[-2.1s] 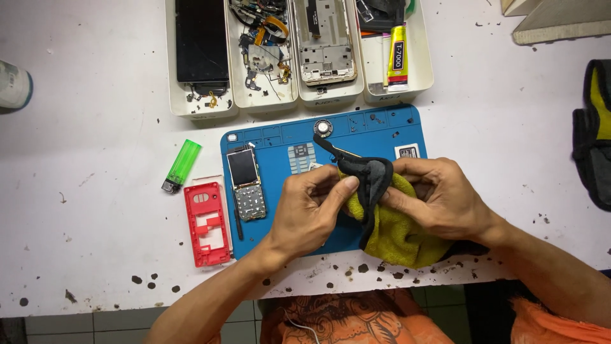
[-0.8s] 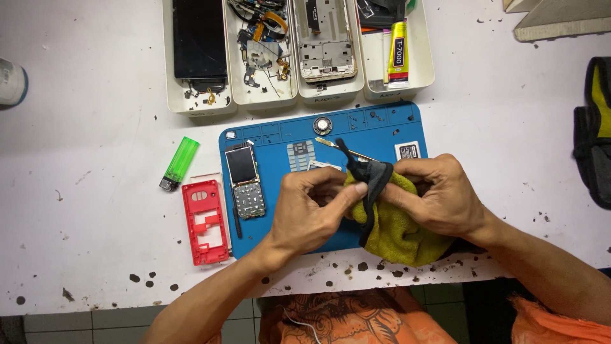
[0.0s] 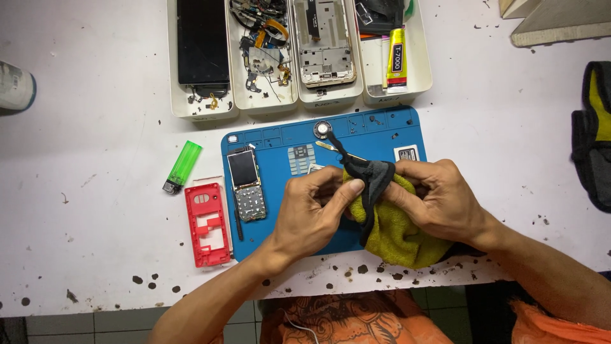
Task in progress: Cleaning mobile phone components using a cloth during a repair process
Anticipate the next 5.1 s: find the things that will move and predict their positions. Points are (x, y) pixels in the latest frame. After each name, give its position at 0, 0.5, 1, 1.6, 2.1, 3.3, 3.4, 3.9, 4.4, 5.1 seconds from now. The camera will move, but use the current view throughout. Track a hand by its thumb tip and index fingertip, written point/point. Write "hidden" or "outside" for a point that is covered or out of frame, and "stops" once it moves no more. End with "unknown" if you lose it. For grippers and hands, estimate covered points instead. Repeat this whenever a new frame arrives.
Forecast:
black plastic keypad frame: hidden hidden (353, 184) hidden hidden (368, 186) (369, 195) hidden hidden hidden
left hand: (358, 184)/(358, 190) (368, 196)/(360, 192) (360, 188)/(366, 171) (355, 189)/(365, 188) (358, 187)/(356, 190) (357, 189)/(366, 160) (361, 194)/(367, 157) (361, 189)/(364, 175) (366, 192)/(360, 178) (369, 193)/(359, 189)
right hand: (380, 184)/(376, 187) (379, 196)/(380, 195) (379, 187)/(376, 186) (379, 183)/(372, 187) (379, 184)/(375, 191) (388, 186)/(384, 175) (387, 182)/(383, 171) (387, 193)/(387, 183) (376, 188)/(377, 181) (383, 189)/(383, 189)

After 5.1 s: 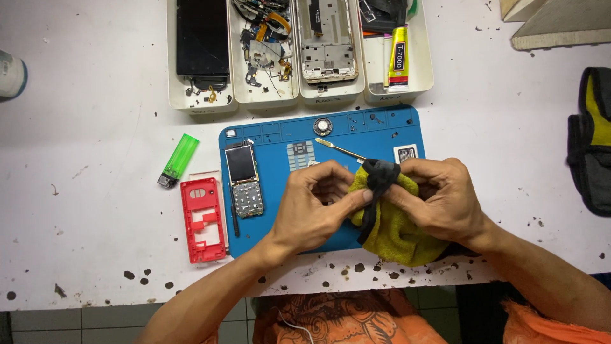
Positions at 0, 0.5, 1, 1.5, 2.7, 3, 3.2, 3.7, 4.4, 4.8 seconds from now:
yellow and grey cloth: (395, 216) (397, 213) (399, 211) (401, 215) (402, 216) (402, 212) (404, 210) (399, 212) (414, 200) (424, 220)
black plastic keypad frame: hidden hidden (370, 184) hidden hidden (371, 187) (372, 187) (383, 186) (395, 185) (387, 205)
left hand: (370, 191)/(360, 186) (370, 195)/(368, 183) (359, 180)/(368, 175) (364, 191)/(372, 186) (363, 191)/(373, 185) (361, 184)/(370, 177) (358, 181)/(365, 174) (368, 191)/(366, 174) (346, 178)/(343, 161) (375, 216)/(375, 196)
right hand: (384, 187)/(383, 187) (388, 191)/(390, 183) (391, 174)/(382, 182) (383, 179)/(381, 178) (392, 193)/(386, 180) (391, 173)/(379, 169) (392, 190)/(378, 164) (381, 189)/(384, 172) (420, 184)/(405, 162) (412, 193)/(414, 183)

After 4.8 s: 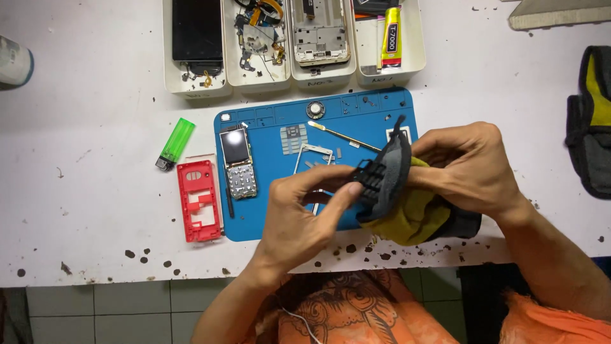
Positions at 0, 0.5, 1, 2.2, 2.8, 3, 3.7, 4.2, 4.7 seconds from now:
yellow and grey cloth: (409, 197) (471, 190) (515, 185) (414, 227) (408, 225) (405, 227) (409, 226) (410, 224) (439, 207)
black plastic keypad frame: (368, 179) (274, 187) (279, 184) (378, 196) (376, 195) (375, 196) (379, 196) (378, 194) (340, 195)
left hand: (356, 190)/(357, 171) (265, 194)/(270, 179) (279, 204)/(263, 164) (381, 212)/(380, 183) (372, 208)/(372, 192) (373, 210)/(374, 193) (377, 209)/(379, 194) (373, 207)/(374, 191) (335, 187)/(345, 175)

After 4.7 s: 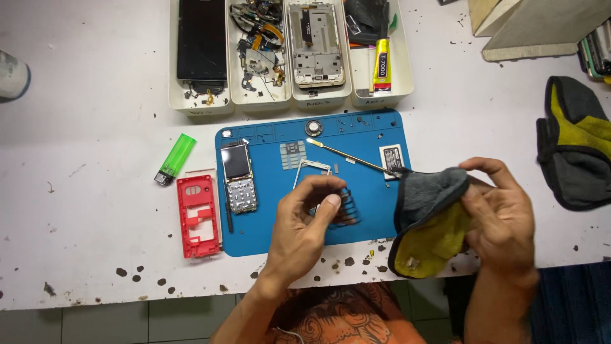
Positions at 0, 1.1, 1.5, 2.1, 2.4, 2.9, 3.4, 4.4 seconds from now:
yellow and grey cloth: (432, 218) (409, 215) (398, 229) (390, 229) (394, 232) stops
black plastic keypad frame: (343, 206) (349, 190) (348, 191) (347, 201) stops
left hand: (338, 198)/(346, 188) (342, 196)/(347, 174) (341, 199)/(349, 181) (335, 207)/(340, 194) (335, 203)/(342, 191) (337, 205)/(340, 193) (337, 209)/(338, 192) (337, 208)/(336, 200)
right hand: (464, 191)/(463, 165) (386, 185)/(365, 156) (363, 209)/(356, 168) (359, 215)/(352, 172) (355, 210)/(345, 164) (353, 212)/(345, 171) (356, 205)/(347, 170) (358, 212)/(349, 179)

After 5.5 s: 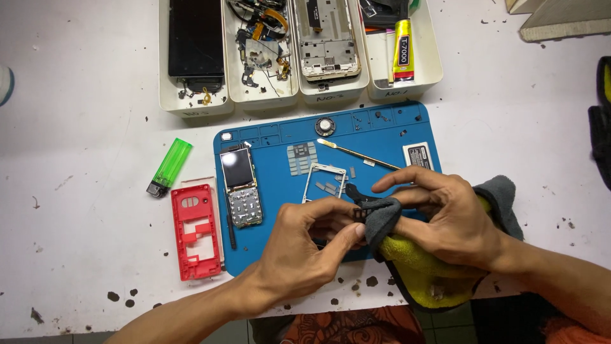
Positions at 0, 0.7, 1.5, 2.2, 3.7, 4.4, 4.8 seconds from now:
yellow and grey cloth: (430, 256) (436, 241) (428, 252) stops
right hand: (378, 222)/(376, 189) (408, 195)/(398, 157) (390, 210)/(378, 182) (391, 208)/(376, 179) (387, 213)/(373, 173) (388, 212)/(373, 185) (380, 213)/(371, 184)

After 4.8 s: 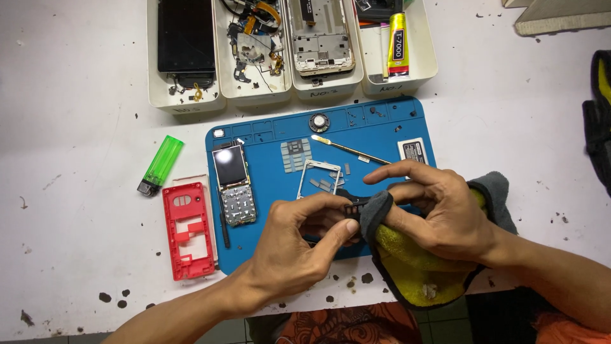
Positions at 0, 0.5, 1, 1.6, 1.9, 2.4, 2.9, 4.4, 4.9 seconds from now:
yellow and grey cloth: (424, 252) (425, 254) (427, 253) (435, 244) (435, 259) (430, 259) (429, 259) (423, 263) (431, 237)
left hand: (356, 224)/(359, 209) (358, 228)/(362, 215) (357, 222)/(358, 210) (348, 211)/(342, 204) (352, 212)/(345, 203) (351, 212)/(345, 205) (352, 213)/(343, 203) (349, 219)/(352, 194) (349, 215)/(355, 196)
right hand: (375, 209)/(367, 180) (376, 215)/(370, 187) (384, 212)/(367, 174) (411, 205)/(417, 176) (380, 229)/(377, 189) (382, 223)/(373, 187) (382, 220)/(367, 179) (384, 226)/(383, 204) (428, 199)/(430, 174)

